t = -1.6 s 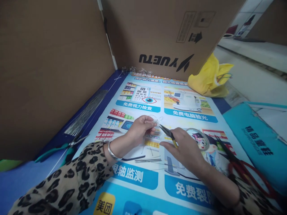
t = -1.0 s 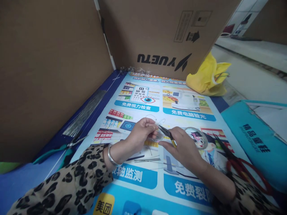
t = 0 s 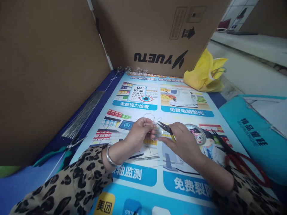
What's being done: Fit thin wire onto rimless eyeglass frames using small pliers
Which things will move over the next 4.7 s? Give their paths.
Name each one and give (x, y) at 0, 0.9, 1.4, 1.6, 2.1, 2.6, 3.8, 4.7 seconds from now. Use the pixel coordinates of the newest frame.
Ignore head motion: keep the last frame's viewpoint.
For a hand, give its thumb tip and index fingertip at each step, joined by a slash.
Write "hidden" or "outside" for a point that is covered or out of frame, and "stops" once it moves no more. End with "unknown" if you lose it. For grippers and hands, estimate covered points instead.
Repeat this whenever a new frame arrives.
small yellow-handled pliers: (169, 130) (175, 127) (174, 128) (175, 126) (176, 126) (175, 126) (167, 132) (167, 133)
clear lens with thin wire rim: (156, 128) (161, 133) (162, 138) (161, 139) (160, 141) (160, 141) (154, 130) (154, 132)
left hand: (155, 126)/(152, 123) (160, 133)/(159, 130) (165, 134)/(162, 136) (165, 131)/(159, 134) (164, 132)/(161, 135) (164, 133)/(160, 135) (157, 125)/(152, 127) (157, 125)/(152, 127)
right hand: (160, 138)/(166, 131) (168, 131)/(166, 129) (167, 132)/(168, 133) (167, 132)/(168, 134) (166, 130)/(168, 131) (165, 131)/(168, 131) (170, 134)/(170, 133) (168, 135)/(169, 134)

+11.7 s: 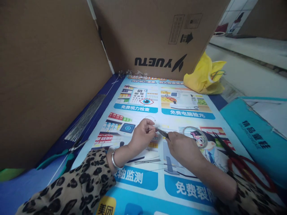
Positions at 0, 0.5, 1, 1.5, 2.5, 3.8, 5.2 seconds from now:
small yellow-handled pliers: (166, 135) (164, 137) (165, 147) stops
clear lens with thin wire rim: (154, 132) (148, 126) (158, 131) (159, 135) (157, 136) (158, 140) (154, 140)
left hand: (155, 130)/(153, 124) (147, 121)/(145, 119) (162, 134)/(159, 134) (160, 131)/(158, 137) (157, 129)/(152, 138) (158, 132)/(158, 136) (159, 130)/(156, 134)
right hand: (169, 139)/(170, 140) (164, 140)/(167, 137) (165, 133)/(161, 136) (162, 134)/(162, 137) (159, 139)/(159, 141) (162, 137)/(164, 145) (161, 137)/(162, 144)

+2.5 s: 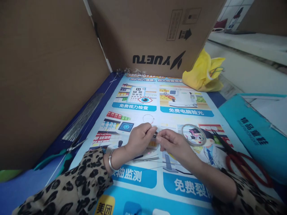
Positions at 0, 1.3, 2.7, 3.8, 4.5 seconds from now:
clear lens with thin wire rim: (155, 134) (157, 138) (153, 139) (153, 142) (154, 139)
left hand: (155, 128)/(150, 136) (157, 131)/(156, 134) (158, 129)/(155, 133) (157, 128)/(155, 133) (159, 134)/(157, 134)
right hand: (158, 138)/(158, 140) (161, 135)/(163, 144) (159, 136)/(160, 142) (162, 133)/(162, 137) (164, 131)/(163, 136)

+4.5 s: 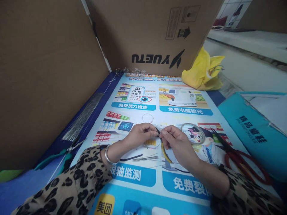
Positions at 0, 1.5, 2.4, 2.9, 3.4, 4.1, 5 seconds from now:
small yellow-handled pliers: (162, 144) (162, 144) (162, 144) (162, 144) (161, 137) (160, 134) (161, 131)
clear lens with thin wire rim: (154, 139) (156, 133) (157, 135) (156, 134) (149, 128) (147, 129) (147, 123)
left hand: (158, 134)/(156, 134) (155, 130)/(157, 131) (155, 136)/(156, 136) (157, 135)/(154, 134) (148, 123)/(145, 123) (146, 124)/(145, 121) (145, 123)/(145, 122)
right hand: (163, 130)/(162, 135) (164, 132)/(163, 133) (162, 134)/(162, 135) (162, 134)/(162, 135) (162, 147)/(162, 134) (164, 137)/(163, 137) (159, 135)/(159, 130)

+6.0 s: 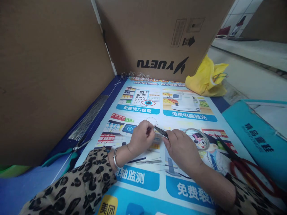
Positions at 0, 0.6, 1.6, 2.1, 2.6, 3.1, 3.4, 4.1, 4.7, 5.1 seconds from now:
clear lens with thin wire rim: (153, 130) (154, 129) (154, 129) (154, 129) (154, 129) (154, 129) (154, 129) (154, 128) (151, 122) (150, 122)
left hand: (150, 129)/(152, 130) (150, 130)/(152, 131) (151, 130)/(153, 131) (150, 130)/(153, 132) (150, 130)/(152, 131) (151, 130)/(152, 131) (150, 130)/(152, 131) (153, 129)/(153, 130) (146, 115)/(146, 121) (144, 115)/(144, 122)
right hand: (163, 138)/(167, 135) (164, 138)/(168, 135) (164, 137)/(166, 136) (164, 137)/(168, 136) (164, 136)/(166, 138) (163, 138)/(166, 137) (162, 137)/(166, 137) (164, 138)/(168, 139) (164, 140)/(164, 134) (162, 141)/(161, 133)

